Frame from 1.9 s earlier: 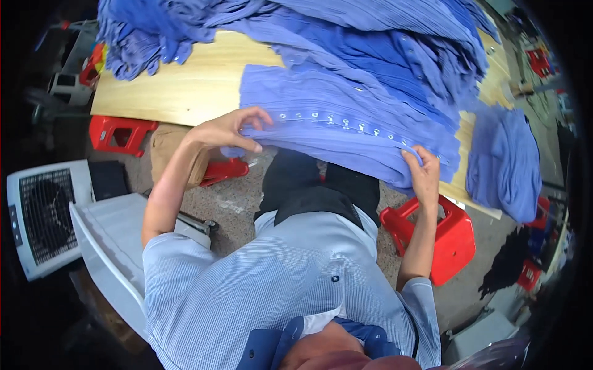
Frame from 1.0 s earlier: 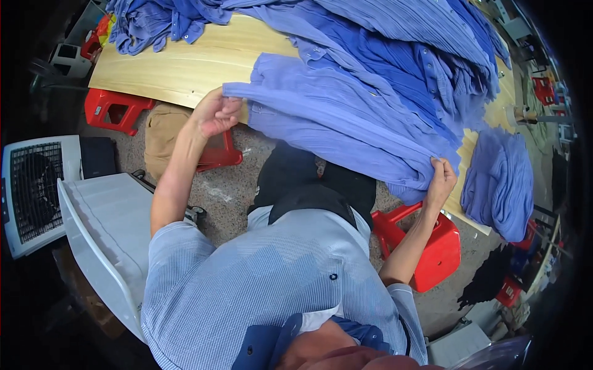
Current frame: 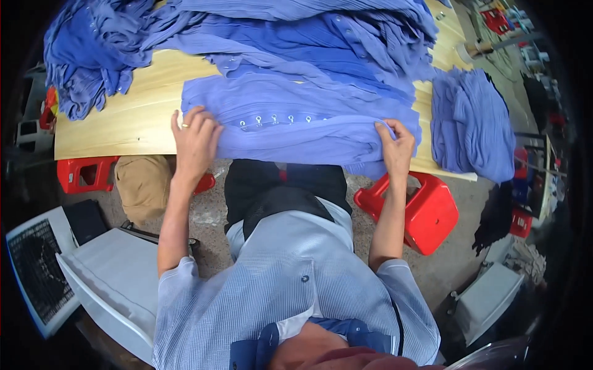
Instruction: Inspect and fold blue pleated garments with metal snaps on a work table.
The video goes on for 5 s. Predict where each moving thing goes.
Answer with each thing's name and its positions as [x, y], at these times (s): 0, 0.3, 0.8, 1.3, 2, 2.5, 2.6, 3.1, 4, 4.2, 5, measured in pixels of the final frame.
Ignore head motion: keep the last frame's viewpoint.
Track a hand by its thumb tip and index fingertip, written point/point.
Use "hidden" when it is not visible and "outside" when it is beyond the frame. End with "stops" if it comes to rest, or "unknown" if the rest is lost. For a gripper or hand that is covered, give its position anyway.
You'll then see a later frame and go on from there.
light blue pleated garment with snaps: [301, 125] [302, 125] [302, 122] [296, 123] [300, 122] [297, 118] [293, 118] [294, 117] [298, 118] [301, 111] [284, 118]
left hand: [223, 129]/[218, 121] [219, 134]/[211, 128] [244, 126]/[239, 109] [235, 131]/[229, 96] [289, 77]/[291, 59] [271, 43]/[267, 30] [236, 32]/[240, 18] [165, 0]/[172, 13] [218, 79]/[215, 99] [191, 117]/[211, 104] [195, 98]/[201, 88]
right hand: [379, 123]/[381, 122] [376, 124]/[378, 124] [380, 121]/[386, 123] [361, 129]/[376, 129] [344, 117]/[358, 98] [342, 113]/[355, 92] [342, 114]/[356, 92] [339, 100]/[355, 85] [343, 77]/[343, 64] [374, 72]/[373, 66] [342, 114]/[335, 96]

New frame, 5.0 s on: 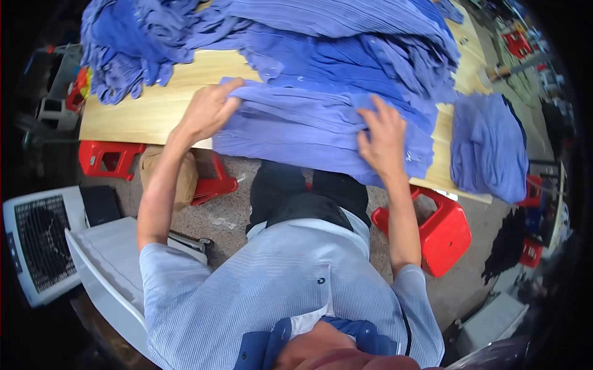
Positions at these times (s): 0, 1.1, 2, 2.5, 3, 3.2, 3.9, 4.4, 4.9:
light blue pleated garment with snaps: [317, 128] [310, 132] [320, 131] [311, 127] [323, 126] [352, 132] [345, 128] [347, 129] [410, 201]
left hand: [236, 98]/[242, 90] [239, 107]/[235, 101] [240, 117]/[222, 112] [217, 113]/[209, 115] [257, 97]/[250, 85] [356, 130]/[348, 109] [300, 108]/[282, 96] [319, 124]/[327, 110] [385, 255]/[401, 219]
right hand: [369, 129]/[365, 112] [405, 146]/[404, 141] [358, 135]/[378, 108] [276, 124]/[289, 95] [277, 100]/[278, 74] [379, 115]/[359, 91] [339, 134]/[364, 109] [341, 129]/[375, 111] [420, 186]/[430, 156]

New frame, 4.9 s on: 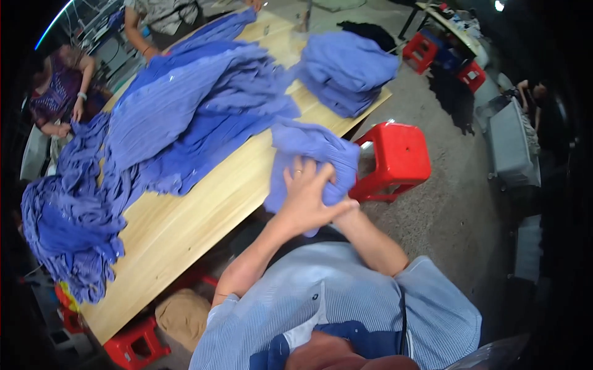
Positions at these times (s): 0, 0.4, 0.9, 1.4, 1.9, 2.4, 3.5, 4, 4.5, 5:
light blue pleated garment with snaps: [315, 165] [398, 150] [426, 148] [365, 40] [353, 60] [355, 64] [346, 54] stops
left hand: [350, 209]/[333, 180] [424, 201]/[421, 163] [422, 155]/[420, 120] [337, 34]/[360, 34] [335, 56]/[331, 53] [318, 51]/[276, 41] [360, 62]/[350, 34] [352, 77]/[339, 45] stops
right hand: [301, 151]/[291, 129] [369, 150]/[366, 120] [394, 134]/[385, 109] [354, 59]/[344, 39] [336, 68]/[332, 42] [332, 68]/[329, 36] [383, 87]/[390, 77] [343, 118]/[345, 110] [344, 118]/[349, 108] [344, 110]/[356, 95]

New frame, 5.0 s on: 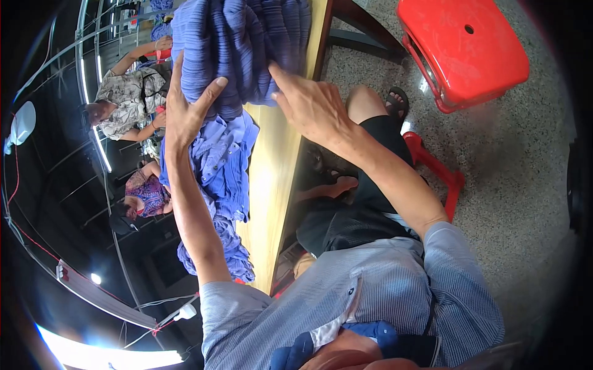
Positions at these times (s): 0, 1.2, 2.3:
right hand: [277, 97]/[274, 59] [262, 121]/[278, 64] [272, 103]/[269, 67]

